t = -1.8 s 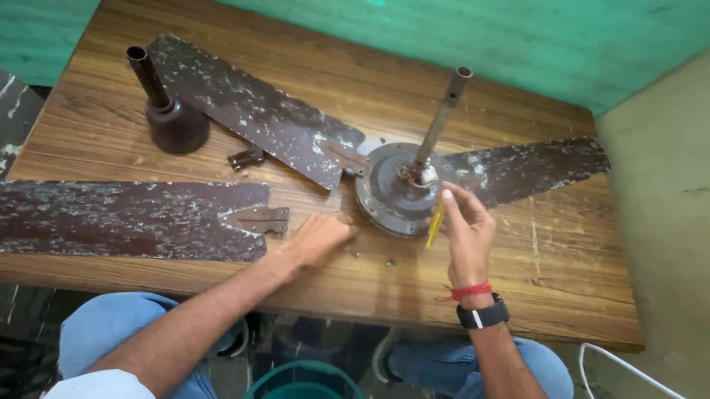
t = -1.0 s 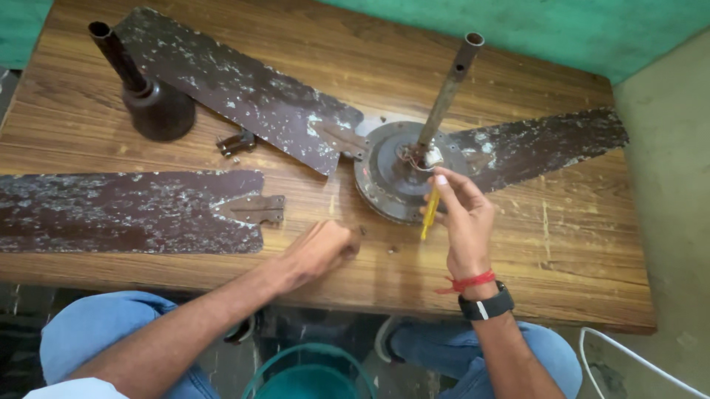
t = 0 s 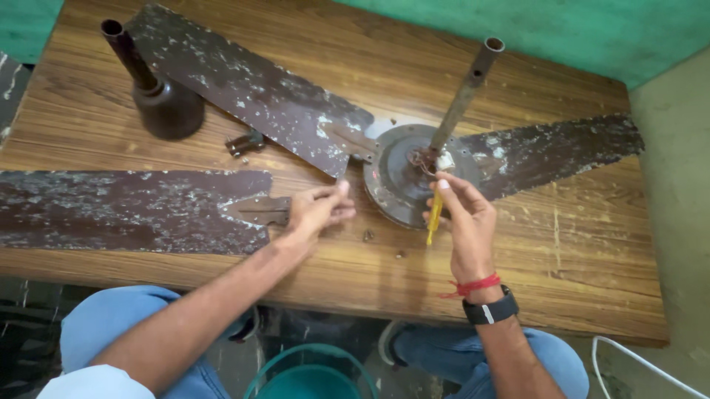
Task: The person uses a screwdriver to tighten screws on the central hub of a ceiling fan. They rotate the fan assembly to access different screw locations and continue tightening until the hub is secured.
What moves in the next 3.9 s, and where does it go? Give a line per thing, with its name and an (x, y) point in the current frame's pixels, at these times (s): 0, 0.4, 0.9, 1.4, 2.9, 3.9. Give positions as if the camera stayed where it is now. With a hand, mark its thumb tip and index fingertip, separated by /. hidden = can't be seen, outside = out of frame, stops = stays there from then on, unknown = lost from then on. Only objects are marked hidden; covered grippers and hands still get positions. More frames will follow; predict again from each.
yellow screwdriver: (435, 215) (434, 215) (470, 203) (490, 205) (461, 232) (455, 243)
round fan motor hub with downrod: (417, 174) (417, 174) (417, 174) (423, 178) (453, 192) (475, 211)
worn brown fan blade: (251, 91) (242, 78) (218, 57) stops
left hand: (344, 190)/(345, 191) (322, 164)/(326, 159) (320, 145)/(316, 133) (376, 193)/(365, 172) (489, 88)/(478, 73) (504, 128)/(498, 99)
right hand: (443, 185)/(437, 174) (442, 187)/(436, 176) (480, 179)/(471, 168) (475, 194)/(481, 190) (430, 225)/(430, 226) (435, 250)/(440, 258)

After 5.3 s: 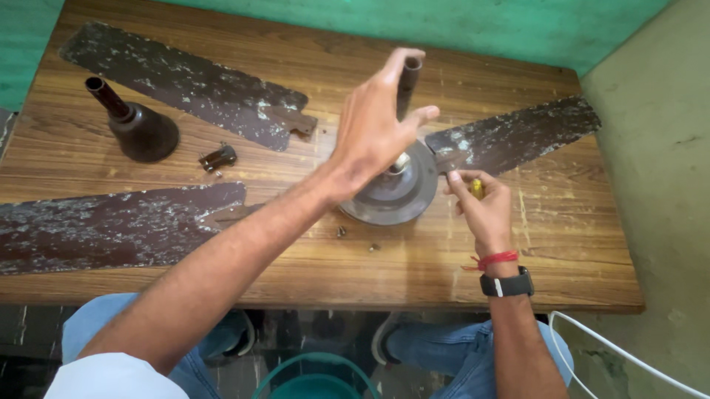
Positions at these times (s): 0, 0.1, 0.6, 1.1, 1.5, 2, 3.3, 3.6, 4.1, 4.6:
yellow screwdriver: (477, 188) (475, 188) (475, 190) (449, 203) (443, 212) (441, 207) (407, 204) (387, 217) (346, 243) (341, 256)
round fan motor hub with downrod: (388, 182) (387, 182) (388, 183) (383, 183) (386, 179) (382, 175) (353, 155) (337, 153) (292, 149) (278, 146)
left hand: (424, 112)/(414, 61) (426, 106)/(410, 64) (425, 110)/(428, 54) (424, 152)/(420, 137) (424, 160)/(433, 144) (388, 123)/(382, 117) (278, 101)/(298, 111) (243, 100)/(269, 107) (209, 113)/(233, 118) (215, 123)/(239, 130)
right hand: (452, 174)/(450, 175) (451, 174)/(449, 175) (451, 176)/(450, 177) (431, 195)/(440, 191) (424, 207)/(429, 226) (420, 199)/(426, 203) (371, 200)/(394, 160) (352, 215)/(373, 162) (324, 257)/(315, 199) (329, 260)/(314, 215)

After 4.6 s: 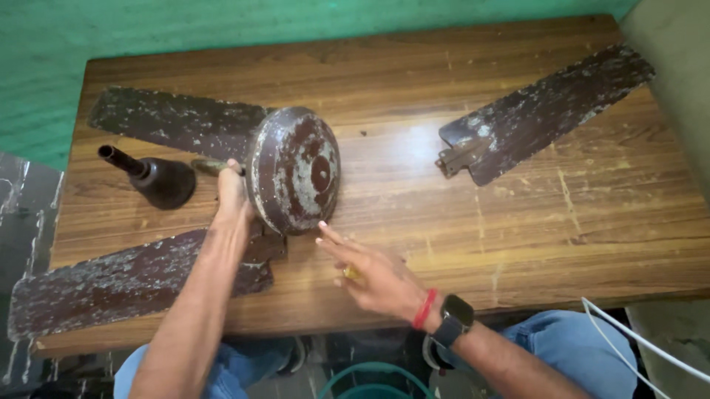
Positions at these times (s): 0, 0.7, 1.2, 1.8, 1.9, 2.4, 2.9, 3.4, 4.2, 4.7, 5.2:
yellow screwdriver: (352, 274) (373, 248) (376, 243) (375, 244) (376, 243) (385, 228) (410, 214) (478, 185) (467, 182) (466, 188) (465, 187)
round fan motor hub with downrod: (294, 170) (296, 173) (296, 175) (295, 176) (295, 175) (297, 175) (353, 175) (400, 169) (389, 178) (393, 174) (392, 168)
left hand: (233, 162)/(256, 162) (236, 160)/(258, 160) (235, 162)/(255, 163) (234, 164)/(254, 164) (235, 162)/(252, 164) (236, 164)/(251, 162) (254, 141)/(278, 143) (382, 132)/(385, 126) (386, 128)/(388, 121) (394, 115)/(368, 97) (376, 111)/(372, 89)
right hand: (341, 279)/(318, 237) (353, 251)/(363, 254) (364, 248)/(366, 244) (367, 248)/(367, 247) (367, 245)/(364, 241) (357, 230)/(363, 197) (368, 215)/(391, 163) (448, 189)/(458, 156) (443, 173)/(458, 170) (438, 181)/(449, 176) (444, 184)/(451, 172)

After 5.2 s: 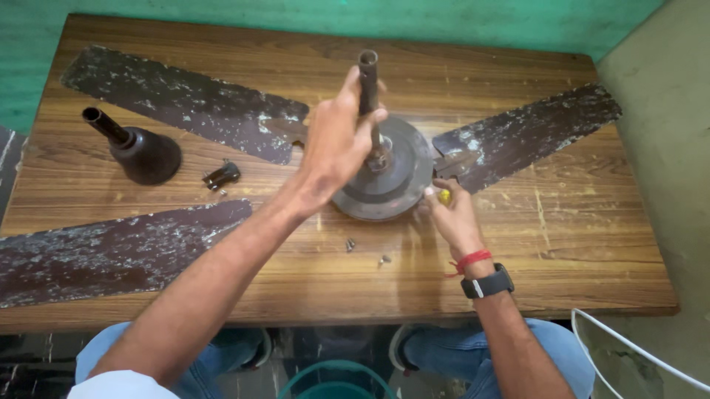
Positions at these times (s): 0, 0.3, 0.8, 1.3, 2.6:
round fan motor hub with downrod: (382, 168) (383, 170) (379, 166) (378, 162) (369, 156)
left hand: (379, 109)/(379, 87) (409, 115)/(382, 100) (389, 110)/(362, 81) (381, 117)/(381, 99) (366, 131)/(373, 106)
right hand: (425, 190)/(432, 180) (427, 191)/(432, 180) (422, 194)/(429, 183) (417, 197)/(425, 177) (409, 200)/(417, 181)

